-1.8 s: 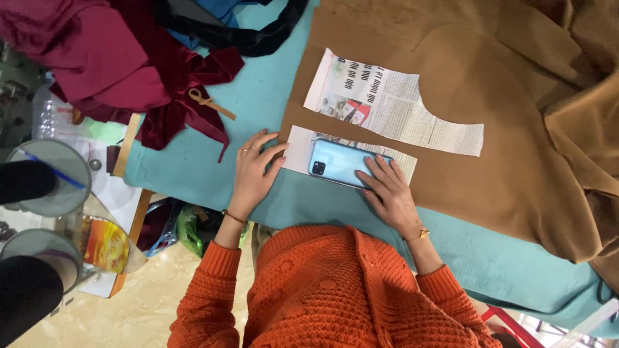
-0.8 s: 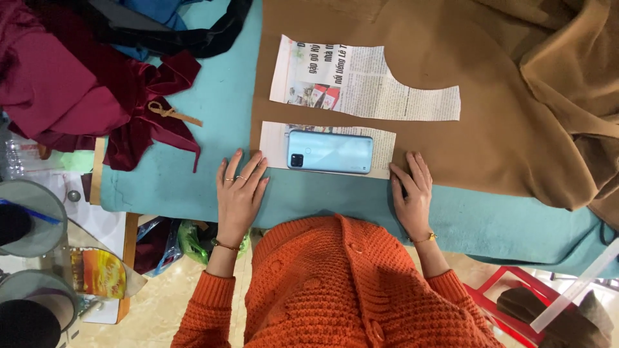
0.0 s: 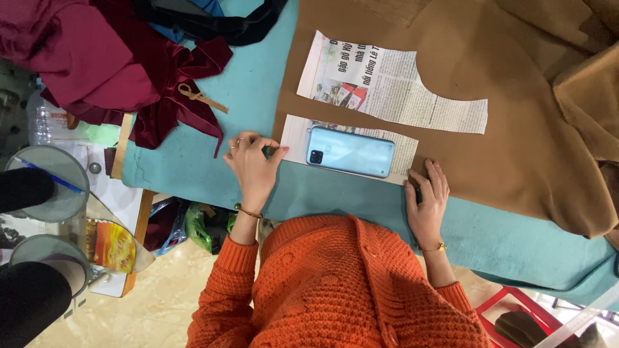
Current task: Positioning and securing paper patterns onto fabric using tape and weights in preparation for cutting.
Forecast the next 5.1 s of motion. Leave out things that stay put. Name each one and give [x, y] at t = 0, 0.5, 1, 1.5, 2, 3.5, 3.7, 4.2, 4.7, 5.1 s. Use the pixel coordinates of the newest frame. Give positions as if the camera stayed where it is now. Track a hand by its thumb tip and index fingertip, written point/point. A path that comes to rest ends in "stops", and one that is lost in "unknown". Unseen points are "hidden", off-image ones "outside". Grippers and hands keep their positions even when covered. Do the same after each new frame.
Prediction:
red tape dispenser with yellow tape: hidden hidden hidden hidden hidden outside outside outside outside [380, 37]
left hand: [286, 150]/[274, 151] [283, 147]/[275, 151] [284, 147]/[274, 151] [283, 144]/[274, 147] [279, 141]/[271, 143] [278, 44]/[267, 44] [274, 38]/[267, 35] [272, 38]/[265, 37] [281, 36]/[267, 36] [305, 70]/[278, 41]
right hand: [407, 182]/[410, 172] [407, 183]/[410, 173] [414, 182]/[410, 173] [402, 188]/[402, 173] [412, 191]/[405, 177] outside outside outside outside [378, 58]/[387, 15]

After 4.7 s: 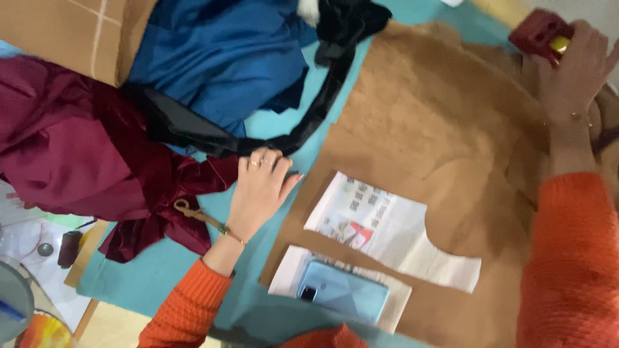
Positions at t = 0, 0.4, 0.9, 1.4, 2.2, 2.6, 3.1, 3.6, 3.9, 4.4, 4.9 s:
red tape dispenser with yellow tape: [545, 38] [401, 217] [373, 229] [379, 230] [379, 230] [379, 230] [379, 230] [376, 227] [373, 222] [358, 216] [356, 213]
large curved newspaper pattern: [392, 230] [392, 230] [392, 230] [392, 230] [392, 230] [394, 246] [394, 258] stops
left hand: [299, 175]/[284, 169] [318, 222]/[296, 186] [317, 225]/[299, 194] [304, 217]/[307, 189] [300, 216]/[292, 218] [311, 213]/[299, 211] [318, 215]/[326, 213] [334, 239]/[345, 196] [343, 232]/[354, 199] [324, 225]/[338, 191] [312, 207]/[311, 186]
right hand: [534, 52]/[571, 29] [395, 236]/[412, 205] [368, 244]/[380, 218] [396, 280]/[420, 260] [440, 305]/[463, 291] [442, 305]/[466, 294] [445, 300]/[462, 292] [396, 260]/[406, 242] [394, 259]/[401, 238] [389, 263]/[397, 236] [428, 273]/[427, 257]

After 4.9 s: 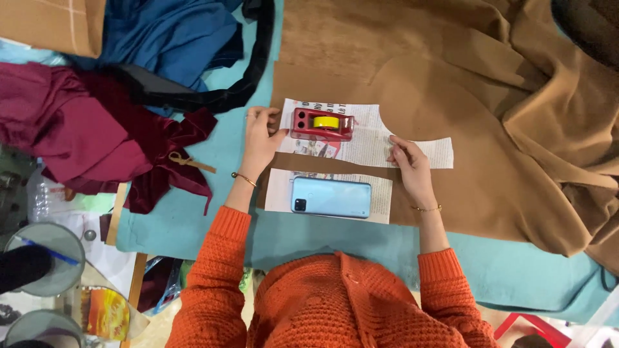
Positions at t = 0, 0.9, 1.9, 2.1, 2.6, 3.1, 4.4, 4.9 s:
large curved newspaper pattern: [362, 140] [369, 130] [362, 139] stops
left hand: [285, 131]/[276, 112] [286, 119]/[276, 116] [287, 115]/[281, 118] [287, 114]/[281, 118] [287, 116]/[282, 118] [287, 114]/[282, 116] [273, 190]/[249, 155] [269, 192]/[256, 163]
right hand: [398, 151]/[392, 137] [330, 145]/[349, 111] [375, 124]/[382, 128] [376, 123]/[381, 127] [375, 124]/[382, 127] [373, 123]/[381, 126] [389, 171]/[402, 153] [389, 178]/[399, 163]

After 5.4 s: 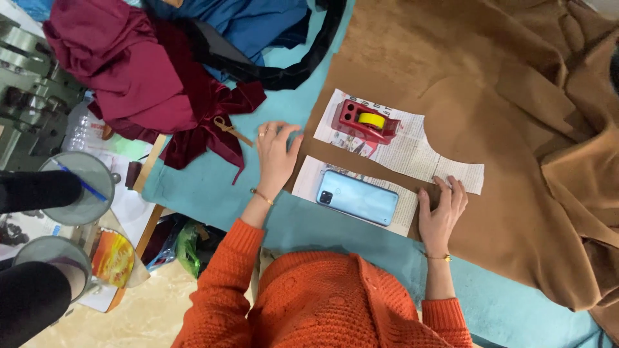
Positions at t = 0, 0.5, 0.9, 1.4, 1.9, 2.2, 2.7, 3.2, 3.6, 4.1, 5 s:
left hand: [301, 139]/[299, 132] [322, 111]/[317, 106] [327, 109]/[326, 104] [317, 138]/[324, 140] [295, 130]/[314, 122] [296, 112]/[321, 103] [323, 103]/[338, 90] [330, 146]/[329, 127] [390, 234]/[399, 200] [435, 205]/[426, 170] [495, 228]/[494, 200]
right hand: [422, 190]/[435, 179] [418, 189]/[429, 177] [420, 190]/[430, 177] [420, 192]/[428, 179] [420, 191]/[428, 179] [421, 190]/[428, 178] [422, 191]/[432, 179] [453, 230]/[470, 219] [468, 267]/[490, 263] [468, 271]/[491, 266] outside

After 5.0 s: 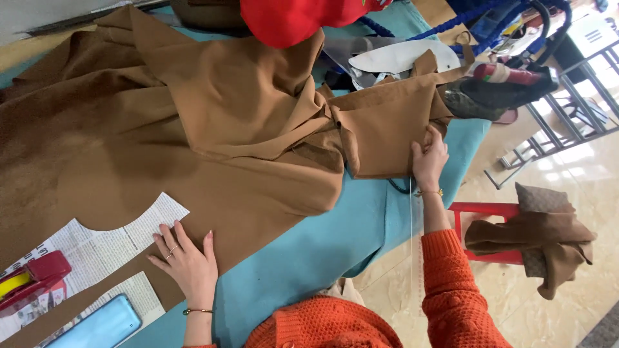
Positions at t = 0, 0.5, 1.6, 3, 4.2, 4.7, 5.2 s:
folded brown fabric piece: [389, 126] [478, 58] [401, 69] hidden hidden hidden hidden
brown fabric scrap: [430, 70] [430, 70] [420, 86] hidden hidden hidden hidden
white tailor's chalk: hidden hidden [432, 142] [224, 285] [178, 316] [135, 284] [138, 276]
left hand: [210, 233]/[176, 223] [210, 229]/[178, 217] [209, 229]/[180, 218] [146, 312]/[135, 302] [155, 310]/[137, 301] [152, 312]/[129, 289] [155, 310]/[136, 284]
right hand: [416, 143]/[428, 127] [542, 4]/outside [442, 89]/[449, 94] [236, 278]/[239, 275] [198, 306]/[200, 305] [152, 279]/[155, 267] [157, 272]/[154, 265]

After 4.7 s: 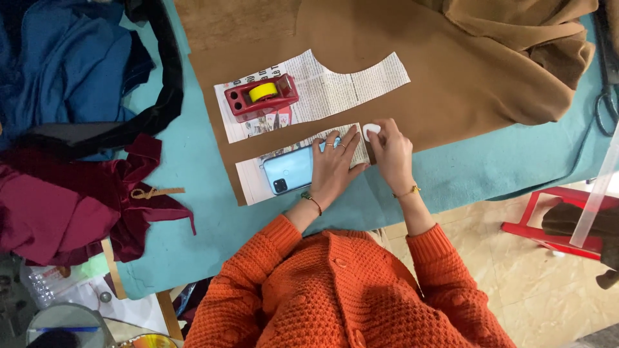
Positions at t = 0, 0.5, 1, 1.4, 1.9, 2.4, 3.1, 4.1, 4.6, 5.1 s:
white tailor's chalk: [370, 130] [364, 126] [370, 125] [368, 131] [383, 171] [360, 120] [326, 127] [332, 125] [309, 136] [295, 140]
left hand: [366, 163]/[358, 135] [366, 163]/[358, 134] [362, 157]/[358, 134] [363, 160]/[358, 134] [365, 160]/[360, 133] [368, 157]/[361, 130] [365, 155]/[359, 135] [362, 155]/[360, 134] [365, 153]/[362, 137] [347, 163]/[330, 145]
right hand: [370, 134]/[375, 124] [365, 132]/[367, 124] [371, 129]/[375, 124] [368, 137]/[371, 129] [382, 174]/[391, 176] [357, 123]/[368, 124] [332, 128]/[341, 128] [336, 125]/[339, 121] [314, 137]/[318, 134] [299, 139]/[304, 136]

